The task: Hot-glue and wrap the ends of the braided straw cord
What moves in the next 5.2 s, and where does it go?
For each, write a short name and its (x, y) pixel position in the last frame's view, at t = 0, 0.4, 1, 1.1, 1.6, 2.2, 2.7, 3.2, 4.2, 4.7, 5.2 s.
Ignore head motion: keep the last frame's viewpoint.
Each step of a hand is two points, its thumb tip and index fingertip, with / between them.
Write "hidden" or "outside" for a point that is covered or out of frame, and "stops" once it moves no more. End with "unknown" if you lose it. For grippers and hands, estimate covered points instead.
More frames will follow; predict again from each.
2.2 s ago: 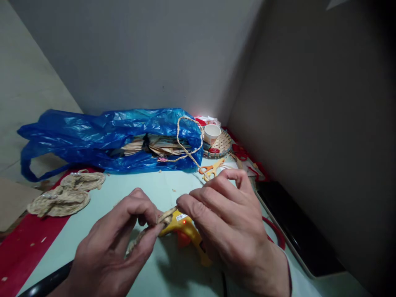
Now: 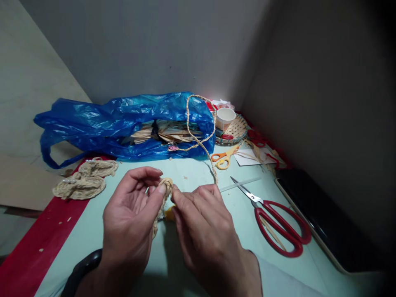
braided straw cord with coiled oval end: (164, 196) (163, 205) (167, 210) (167, 210) (162, 210) (160, 211) (159, 209) (163, 211) (158, 213) (158, 205) (164, 201)
left hand: (172, 180)/(159, 174) (173, 183)/(168, 176) (167, 190)/(163, 184) (165, 191)/(161, 186) (160, 193)/(154, 188) (151, 189)/(144, 185) (156, 190)/(145, 184) (161, 194)/(151, 188) (157, 190)/(149, 184) (163, 181)/(153, 176) (158, 186)/(158, 181)
right hand: (178, 209)/(168, 189) (184, 208)/(169, 187) (179, 212)/(169, 204) (180, 209)/(171, 204) (177, 208)/(171, 207) (183, 208)/(175, 214) (184, 211)/(175, 216) (186, 210)/(182, 226) (179, 230)/(176, 240) (158, 231)/(166, 225) (176, 210)/(175, 220)

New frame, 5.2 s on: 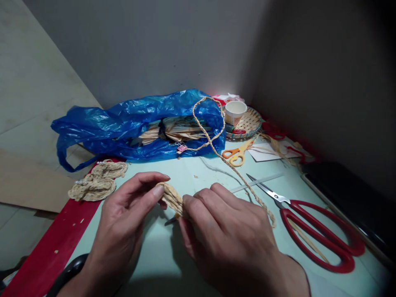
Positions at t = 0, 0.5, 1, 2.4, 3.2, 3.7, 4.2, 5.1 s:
braided straw cord with coiled oval end: (174, 200) (172, 202) (174, 196) (167, 205) (167, 203) (186, 187) (178, 195) (187, 183)
left hand: (167, 183)/(166, 178) (167, 185)/(163, 182) (163, 174)/(172, 168) (146, 173)/(153, 184) (146, 171)/(156, 191) (159, 173)/(164, 175) (158, 178)/(165, 189) (129, 161)/(127, 189)
right hand: (188, 210)/(187, 222) (188, 210)/(188, 224) (191, 203)/(192, 215) (187, 214)/(180, 203) (189, 215)/(181, 208) (202, 199)/(195, 198) (197, 208)/(188, 209) (201, 198)/(198, 200)

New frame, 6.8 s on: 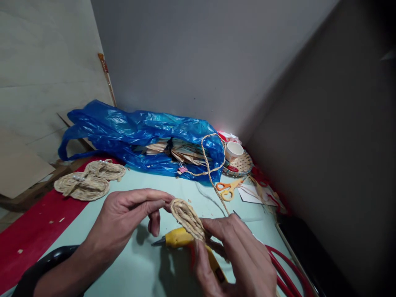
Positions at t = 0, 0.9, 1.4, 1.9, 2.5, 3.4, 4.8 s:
braided straw cord with coiled oval end: (187, 219) (183, 221) (190, 211) (182, 216) (185, 212) (176, 222) (181, 239)
left hand: (166, 199)/(174, 201) (157, 195)/(156, 203) (165, 193)/(161, 207) (169, 200)/(167, 222) (165, 205)/(171, 206) (181, 221)/(185, 211) (178, 225)/(175, 222)
right hand: (201, 237)/(197, 230) (198, 238)/(195, 231) (203, 232)/(200, 225) (199, 236)/(196, 229) (200, 232)/(198, 226) (187, 237)/(183, 233) (200, 250)/(193, 264)

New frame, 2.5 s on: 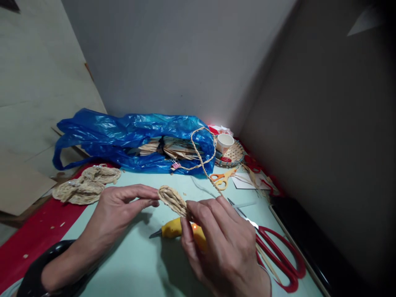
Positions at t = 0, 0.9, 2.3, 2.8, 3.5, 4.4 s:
braided straw cord with coiled oval end: (174, 201) (165, 211) (168, 224) (165, 219) (157, 209) (163, 206)
left hand: (156, 198)/(161, 198) (169, 209)/(174, 201) (166, 213)/(164, 211) (168, 209)/(166, 208) (172, 208)/(168, 183) (151, 182)/(159, 179)
right hand: (186, 216)/(184, 211) (175, 222)/(173, 220) (184, 231)/(178, 243) (178, 230)/(175, 237) (176, 224)/(174, 226) (179, 219)/(176, 222)

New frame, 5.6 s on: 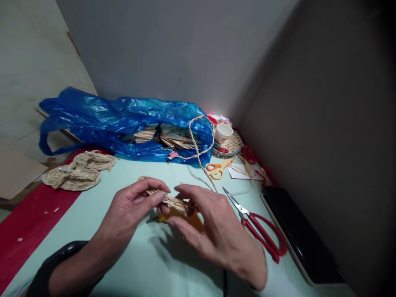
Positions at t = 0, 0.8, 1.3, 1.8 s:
braided straw cord with coiled oval end: (167, 200) (177, 221) (179, 233) (169, 223)
left hand: (169, 190)/(168, 191) (181, 208)/(176, 219) (187, 224)/(179, 226) (174, 204)/(174, 211)
right hand: (169, 219)/(173, 195) (200, 185)/(189, 186) (185, 194)/(174, 195) (217, 195)/(199, 182)

